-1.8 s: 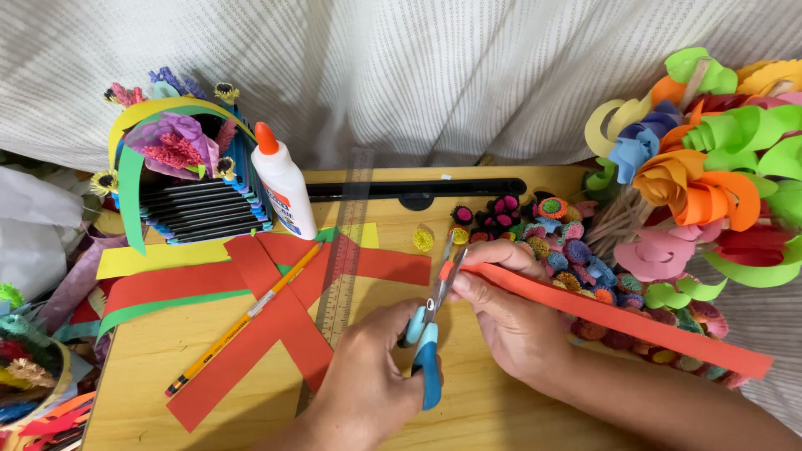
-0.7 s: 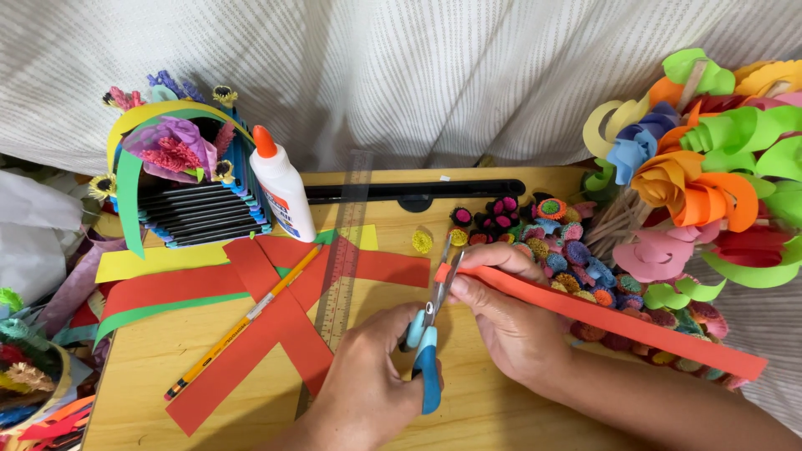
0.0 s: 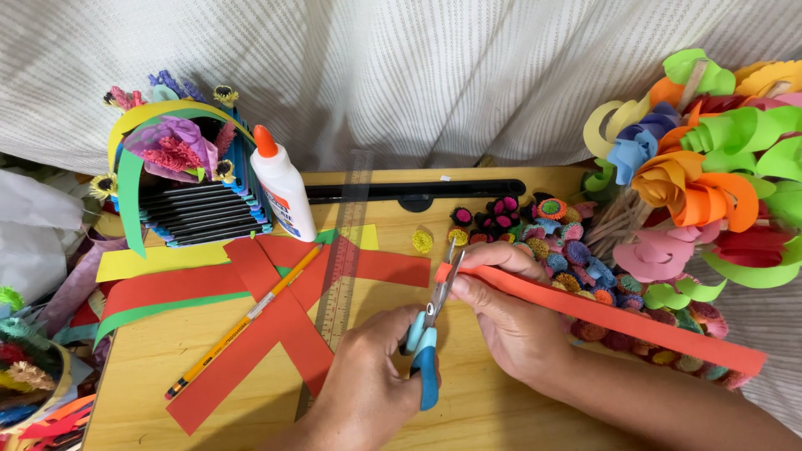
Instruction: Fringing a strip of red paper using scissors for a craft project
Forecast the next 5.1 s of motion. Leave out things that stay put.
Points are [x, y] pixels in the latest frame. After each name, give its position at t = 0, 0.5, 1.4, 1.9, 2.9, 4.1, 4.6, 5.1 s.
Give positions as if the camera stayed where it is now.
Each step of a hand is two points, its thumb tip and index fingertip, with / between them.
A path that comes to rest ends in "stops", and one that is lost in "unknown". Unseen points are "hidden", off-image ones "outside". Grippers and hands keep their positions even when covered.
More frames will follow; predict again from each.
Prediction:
left hand: [424, 363]/[427, 348] [425, 364]/[428, 351] [426, 365]/[424, 351] [430, 366]/[442, 322] [423, 363]/[435, 333] [425, 367]/[422, 363] stops

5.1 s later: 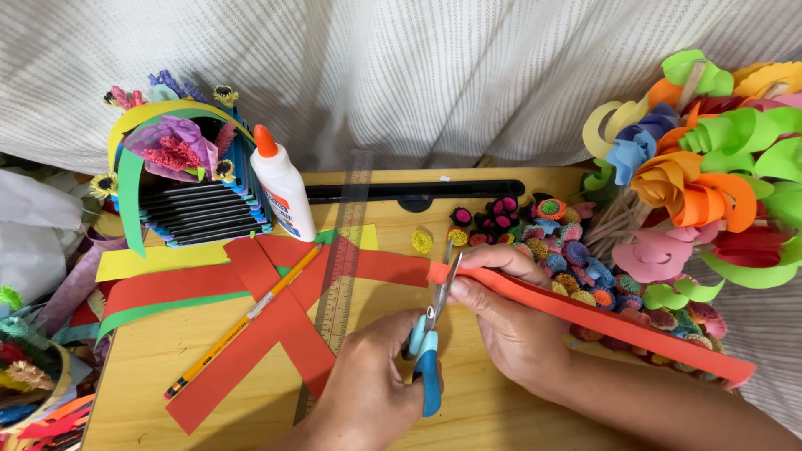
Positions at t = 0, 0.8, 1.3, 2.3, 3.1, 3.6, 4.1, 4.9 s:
left hand: [425, 366]/[421, 363] [424, 367]/[424, 352] [427, 369]/[432, 349] [428, 367]/[429, 355] [420, 370]/[421, 364] [421, 367]/[424, 360] [419, 371]/[419, 362] [423, 371]/[433, 352]

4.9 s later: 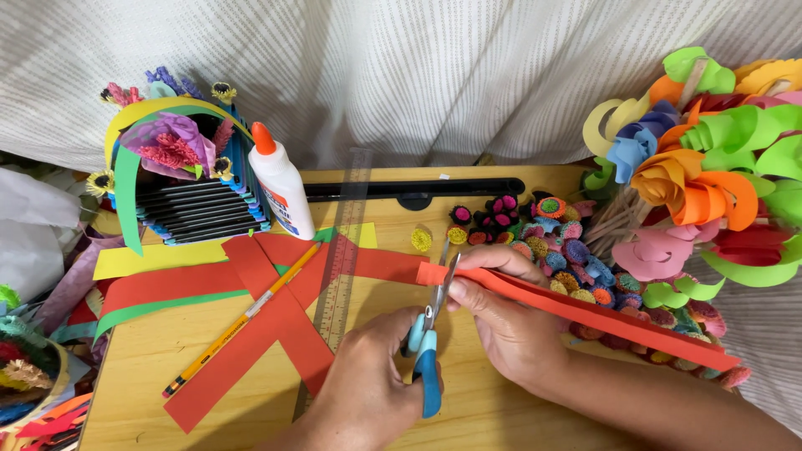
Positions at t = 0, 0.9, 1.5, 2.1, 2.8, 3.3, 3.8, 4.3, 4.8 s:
blue-handled scissors: [429, 322] [430, 323] [431, 323] [430, 325] [416, 363] [390, 376] stops
long folded red paper strip: [580, 312] [579, 313] [578, 314] [581, 316] [594, 298] [524, 361] [393, 363] [397, 372] [413, 374]
left hand: [423, 369]/[432, 350] [429, 368]/[450, 319] [426, 371]/[417, 367] [430, 370]/[428, 367] [375, 398]/[398, 329] [390, 283]/[397, 285] [398, 294]/[394, 298] [403, 298]/[404, 307] [395, 292]/[414, 292]
right hand: [455, 288]/[462, 267] [456, 290]/[465, 266] [456, 289]/[461, 266] [457, 289]/[464, 267] [478, 259]/[478, 241] [414, 323]/[415, 294] [426, 305]/[410, 298] [417, 306]/[414, 312] [415, 304]/[411, 310]

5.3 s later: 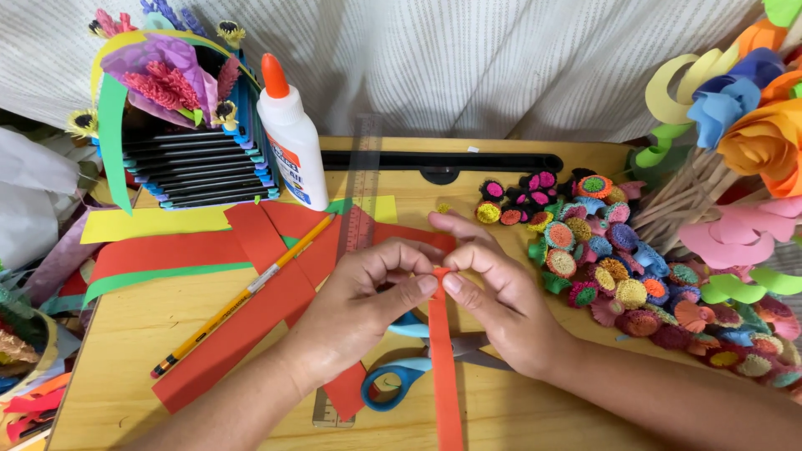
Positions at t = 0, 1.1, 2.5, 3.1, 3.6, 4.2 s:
long folded red paper strip: [442, 360] [437, 365] [461, 362] [459, 363] stops
left hand: [437, 281]/[435, 286] [429, 269]/[441, 280] [435, 273]/[436, 289] [435, 274]/[449, 278] [428, 261]/[434, 282] [427, 259]/[440, 278]

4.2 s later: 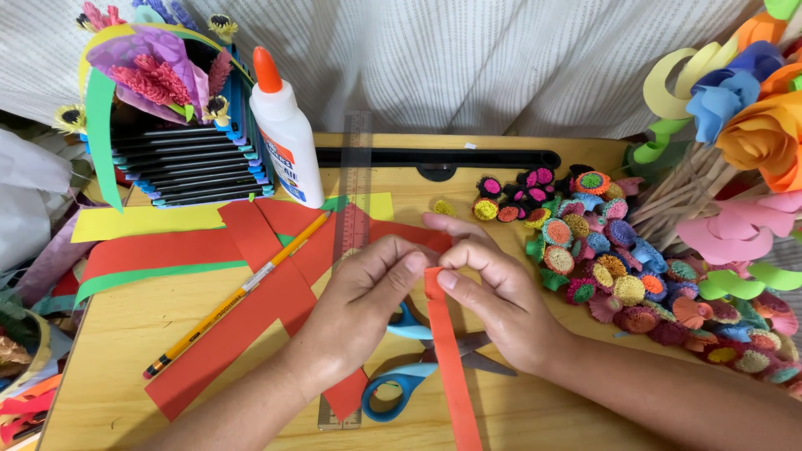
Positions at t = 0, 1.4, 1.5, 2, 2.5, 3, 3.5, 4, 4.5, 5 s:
long folded red paper strip: [449, 360] [445, 359] [445, 359] [444, 360] [445, 358] [441, 356] [433, 352] [445, 354] [439, 354] [449, 355]
left hand: [422, 256]/[435, 275] [423, 258]/[424, 281] [435, 275]/[424, 289] [419, 259]/[426, 276] [434, 275]/[428, 292] [431, 269]/[429, 279] [427, 268]/[439, 283] [430, 269]/[432, 283] [430, 271]/[429, 291] [425, 266]/[436, 283]

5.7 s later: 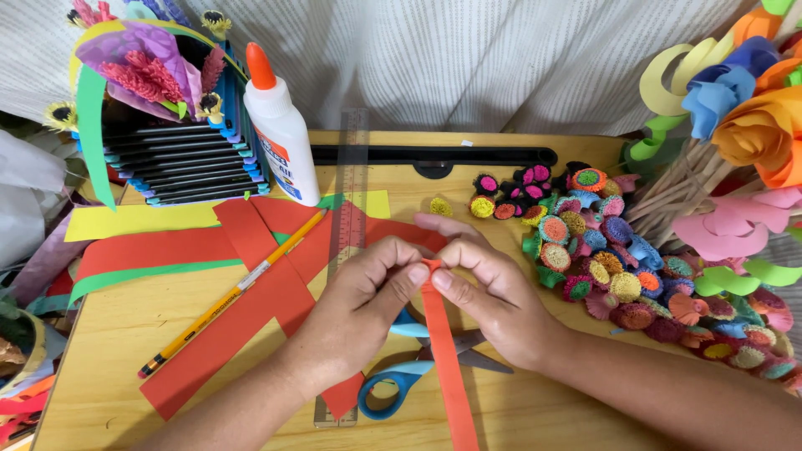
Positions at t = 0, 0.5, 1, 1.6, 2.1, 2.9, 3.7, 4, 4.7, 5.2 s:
blue-handled scissors: [425, 355] [425, 355] [425, 355] [425, 355] [425, 355] [434, 350] [438, 362] [438, 322] [427, 285] [435, 292]
long folded red paper strip: [445, 356] [445, 355] [453, 353] [447, 354] [570, 347] [613, 277] [638, 250] [656, 247] [671, 257] [686, 260]
left hand: [428, 267]/[432, 283] [436, 279]/[430, 288] [426, 264]/[429, 280] [436, 275]/[422, 294] [405, 244]/[411, 247] [403, 378]/[411, 331] [394, 362]/[396, 351] [377, 375]/[389, 346] [483, 351]/[447, 298] [483, 353]/[448, 297]
right hand: [438, 275]/[427, 285] [440, 271]/[433, 283] [439, 275]/[441, 288] [444, 270]/[436, 289] [439, 301]/[426, 247] [481, 230]/[478, 218] [500, 203]/[495, 186] [516, 188]/[515, 174] [523, 196]/[520, 181] [535, 194]/[535, 180]

